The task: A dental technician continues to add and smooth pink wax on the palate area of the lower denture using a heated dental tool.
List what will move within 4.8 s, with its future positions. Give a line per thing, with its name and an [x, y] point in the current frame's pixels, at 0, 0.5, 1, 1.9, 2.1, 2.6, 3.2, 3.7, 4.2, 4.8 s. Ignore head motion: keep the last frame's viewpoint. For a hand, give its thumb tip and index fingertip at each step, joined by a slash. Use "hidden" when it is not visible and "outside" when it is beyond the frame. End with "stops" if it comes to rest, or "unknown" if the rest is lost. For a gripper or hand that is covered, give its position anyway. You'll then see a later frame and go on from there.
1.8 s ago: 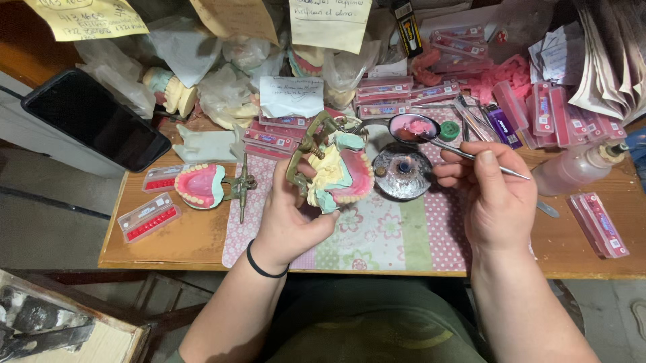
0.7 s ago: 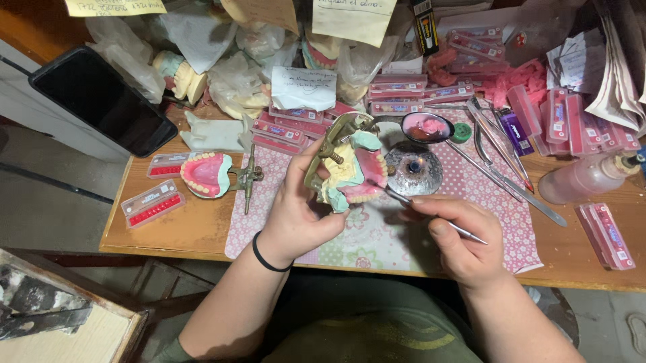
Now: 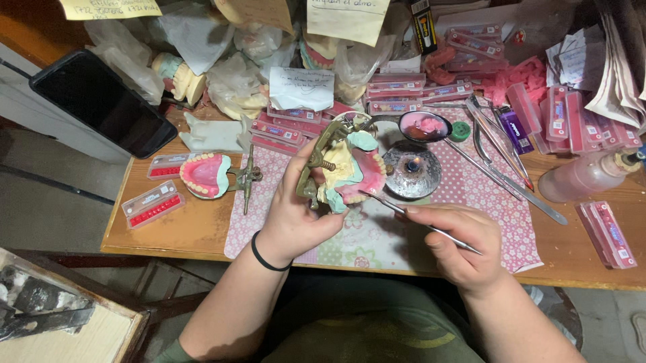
slim metal wax spatula: [421, 221] [429, 217] [429, 224] [427, 224] [430, 223] [436, 214] [440, 216] [494, 157] [495, 160] [436, 213]
left hand: [344, 212]/[321, 142] [343, 213]/[313, 144] [344, 214]/[319, 150] [340, 208]/[311, 142] [345, 212]/[320, 155] [344, 217]/[323, 170] [340, 217]/[317, 156] [332, 206]/[320, 145] [332, 208]/[329, 143] [331, 205]/[330, 139]
right hand: [431, 239]/[412, 215] [435, 233]/[418, 214] [439, 244]/[418, 217] [434, 244]/[417, 220] [436, 242]/[420, 220] [443, 229]/[426, 213] [451, 231]/[431, 215] [511, 151]/[491, 149] [518, 158]/[496, 154] [446, 222]/[427, 212]

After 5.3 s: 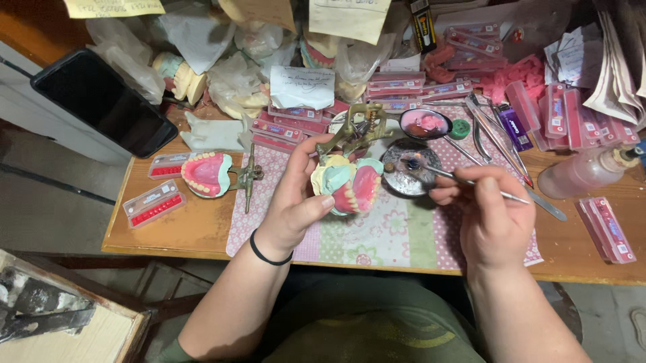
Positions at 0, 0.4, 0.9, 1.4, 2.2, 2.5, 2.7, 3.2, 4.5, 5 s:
slim metal wax spatula: [467, 183] [469, 179] [471, 178] [474, 177] [475, 178] [474, 178] [475, 179] [437, 211] [425, 215] [426, 210]
right hand: [483, 177]/[462, 176] [479, 170]/[465, 171] [484, 170]/[471, 172] [486, 169]/[472, 171] [488, 169]/[475, 171] [487, 169]/[473, 172] [490, 171]/[475, 172] [441, 221]/[419, 211] [428, 225]/[410, 213] [428, 220]/[411, 208]

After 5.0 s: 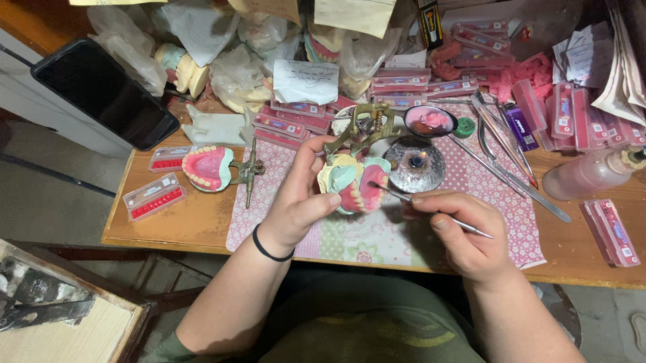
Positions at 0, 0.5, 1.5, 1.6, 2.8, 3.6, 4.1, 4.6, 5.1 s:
slim metal wax spatula: [431, 210] [434, 217] [431, 223] [428, 222] [489, 175] [463, 195] [481, 180] stops
right hand: [433, 220]/[416, 207] [440, 229]/[423, 214] [442, 237]/[419, 220] [439, 236]/[416, 219] [506, 170]/[484, 167] [475, 196]/[456, 190] [493, 168]/[478, 172] stops

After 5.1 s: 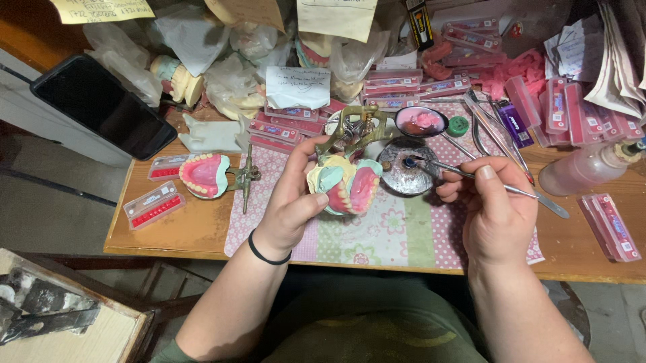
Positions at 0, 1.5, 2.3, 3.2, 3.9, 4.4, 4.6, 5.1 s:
slim metal wax spatula: [471, 176] [432, 215] [435, 203] [487, 158] [440, 197] [442, 196] stops
right hand: [482, 167]/[468, 169] [437, 220]/[418, 214] [437, 208]/[417, 199] [503, 150]/[487, 151] [450, 199]/[433, 195] [455, 198]/[436, 192] [459, 198]/[439, 194] [462, 198]/[442, 194]

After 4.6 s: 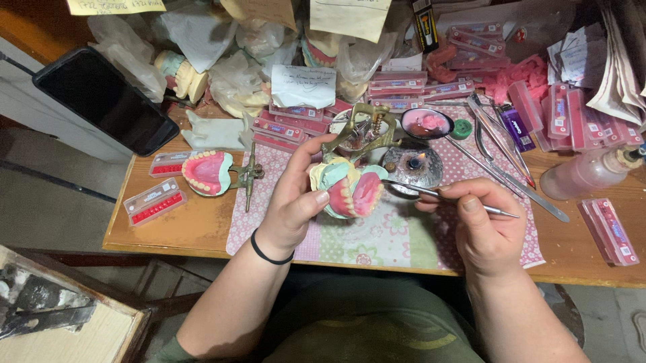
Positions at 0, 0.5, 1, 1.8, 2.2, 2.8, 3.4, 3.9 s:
slim metal wax spatula: [449, 199] [452, 199] [472, 194] [476, 178] [477, 179] [453, 198] [431, 209] [436, 215]
right hand: [465, 200]/[445, 196] [469, 201]/[447, 197] [484, 193]/[464, 189] [489, 169]/[478, 174] [489, 170]/[478, 173] [466, 200]/[444, 196] [435, 216]/[421, 207] [444, 222]/[426, 213]

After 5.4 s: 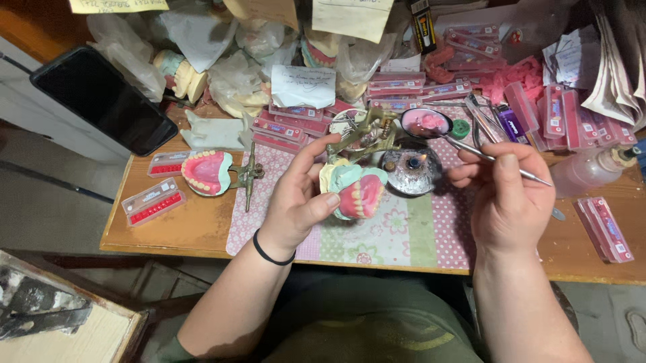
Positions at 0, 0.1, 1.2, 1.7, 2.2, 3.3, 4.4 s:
slim metal wax spatula: [490, 158] [469, 178] [423, 201] [484, 156] [469, 182] [482, 156] [416, 209]
right hand: [506, 152]/[490, 151] [482, 174]/[466, 171] [424, 211]/[414, 199] [498, 148]/[481, 149] [483, 184]/[465, 178] [494, 150]/[480, 148] [420, 218]/[409, 205]

